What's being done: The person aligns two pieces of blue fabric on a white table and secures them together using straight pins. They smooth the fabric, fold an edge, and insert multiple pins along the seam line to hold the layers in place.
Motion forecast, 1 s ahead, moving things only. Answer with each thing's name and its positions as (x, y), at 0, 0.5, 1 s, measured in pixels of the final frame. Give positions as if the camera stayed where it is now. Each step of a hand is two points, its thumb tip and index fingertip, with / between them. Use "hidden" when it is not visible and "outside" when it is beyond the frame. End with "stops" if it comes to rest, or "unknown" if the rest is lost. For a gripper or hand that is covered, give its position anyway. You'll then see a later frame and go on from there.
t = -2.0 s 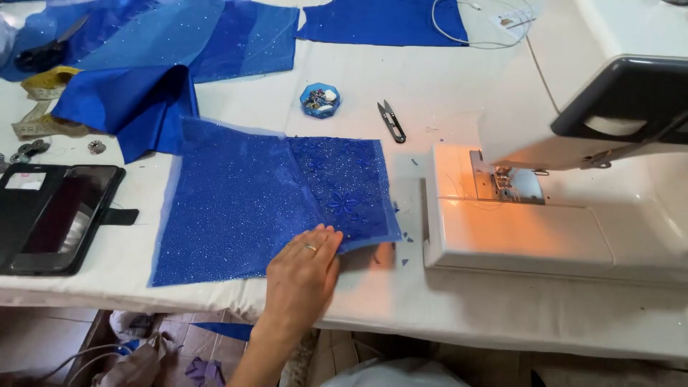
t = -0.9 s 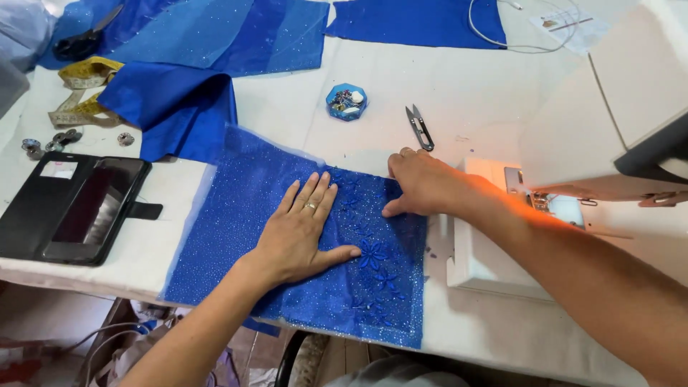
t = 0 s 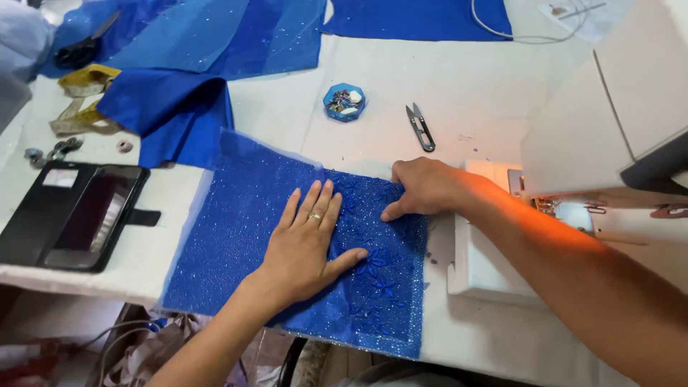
left hand: (365, 256)/(338, 195) (369, 268)/(329, 196) (342, 266)/(338, 247)
right hand: (382, 218)/(396, 185) (381, 203)/(377, 177) (348, 204)/(322, 201)

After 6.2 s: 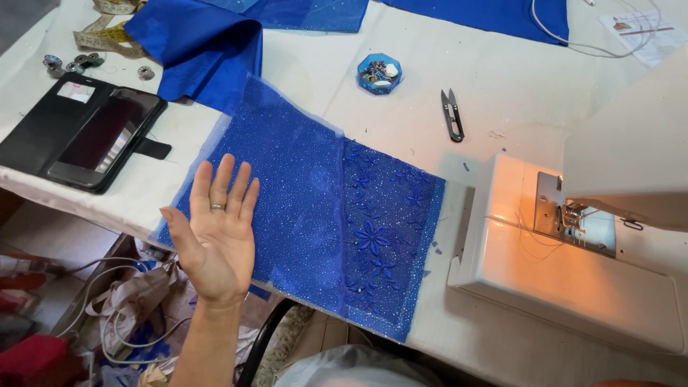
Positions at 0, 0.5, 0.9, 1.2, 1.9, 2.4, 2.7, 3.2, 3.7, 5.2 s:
left hand: (161, 211)/(207, 162) (168, 211)/(213, 162) (305, 219)/(302, 176) (357, 228)/(353, 175) (344, 203)/(348, 151) (349, 280)/(348, 198) (346, 294)/(341, 210) (344, 249)/(342, 193) (343, 226)/(348, 170) (341, 212)/(338, 167)

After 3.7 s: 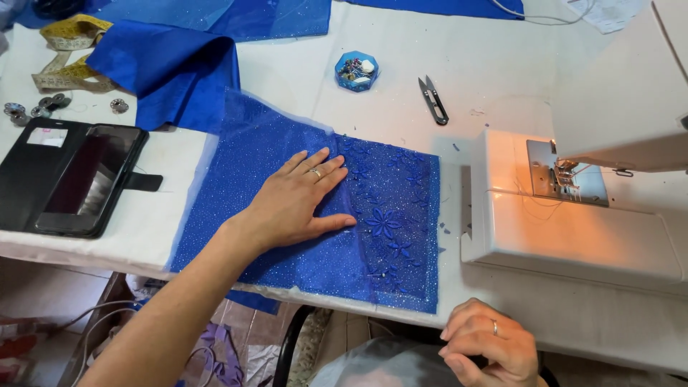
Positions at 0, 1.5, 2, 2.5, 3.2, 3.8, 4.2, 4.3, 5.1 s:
left hand: (353, 224)/(346, 169) (348, 211)/(336, 168) (349, 209)/(336, 153) (347, 209)/(337, 168) (336, 221)/(345, 171) (353, 304)/(366, 225) (365, 332)/(373, 262) (374, 252)/(374, 234) (365, 215)/(363, 222)
right hand: (447, 355)/(446, 353) (359, 358)/(350, 293) (364, 353)/(349, 293) (357, 364)/(349, 293) (360, 363)/(349, 296) (455, 368)/(450, 355) (478, 369)/(470, 359) (476, 363)/(471, 359) (466, 359)/(467, 355)

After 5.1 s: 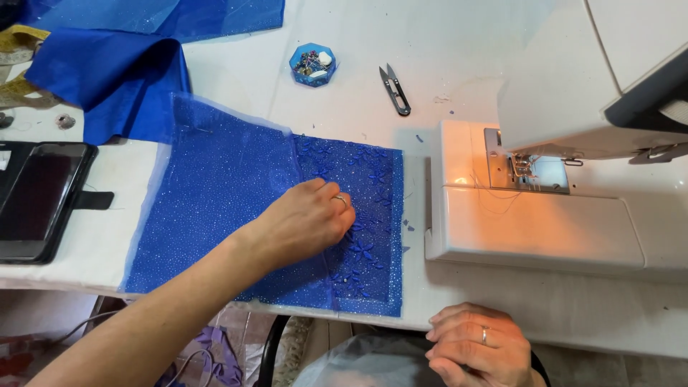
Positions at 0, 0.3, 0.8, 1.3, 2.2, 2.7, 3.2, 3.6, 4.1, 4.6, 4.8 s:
sparkly blue fabric panel with lace section: (264, 213) (264, 213) (264, 213) (264, 213) (274, 220) (263, 224) (267, 209) (269, 199) (277, 176) stops
left hand: (334, 215)/(332, 222) (325, 202)/(320, 208) (29, 330)/(26, 331) outside (252, 148)/(259, 123) (187, 120)/(193, 112) (170, 148)/(162, 149) (192, 147)/(167, 143) (182, 113)/(171, 115) (180, 148)/(172, 157) (191, 142)/(189, 139)
right hand: (431, 364)/(435, 357) (433, 364)/(434, 355) (430, 363)/(431, 357) (427, 369)/(433, 366) (615, 208)/(608, 195) (428, 97)/(419, 91) (384, 156)/(370, 147) (377, 167)/(392, 137) (368, 122)/(378, 115) (367, 135)/(369, 132) (371, 117)/(364, 123)

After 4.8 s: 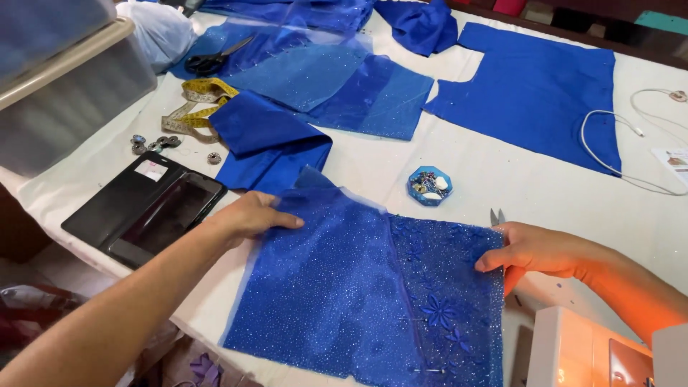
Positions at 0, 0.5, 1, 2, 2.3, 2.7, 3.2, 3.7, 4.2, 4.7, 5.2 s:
sparkly blue fabric panel with lace section: (365, 288) (374, 274) (397, 187) (439, 136) (439, 134) (440, 131) (440, 131) (442, 130) (440, 132) (437, 142) (423, 156)
left hand: (304, 224)/(301, 217) (316, 183)/(320, 178) (315, 108)/(308, 104) (365, 64)/(355, 67) (358, 66)/(356, 62) (354, 62)/(346, 53) (354, 62)/(339, 51) (353, 62)/(344, 55) (351, 62)/(334, 52) (352, 66)/(350, 60) (351, 83)/(344, 81)
right hand: (476, 267)/(463, 264) (478, 264)/(468, 268) (493, 195)/(495, 197) (552, 148)/(542, 149) (553, 151)/(547, 155) (555, 148)/(547, 150) (558, 148)/(547, 149) (558, 148)/(549, 148) (557, 147)/(549, 149) (553, 150)/(547, 154) (530, 167)/(529, 175)

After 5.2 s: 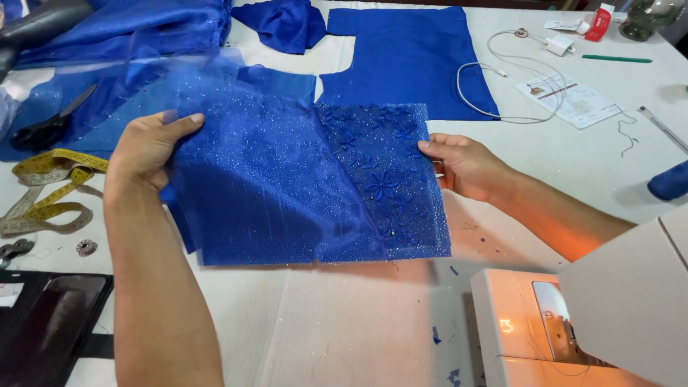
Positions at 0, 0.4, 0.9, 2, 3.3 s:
sparkly blue fabric panel with lace section: (307, 174) (305, 207) (306, 207) (305, 207) (302, 215)
left hand: (205, 116)/(199, 116) (225, 155)/(201, 150) (225, 170)/(209, 161) (224, 170)/(210, 162) (227, 173)/(215, 168)
right hand: (418, 145)/(419, 153) (404, 177)/(411, 186) (400, 199)/(413, 196) (404, 202)/(408, 196) (398, 210)/(410, 205)

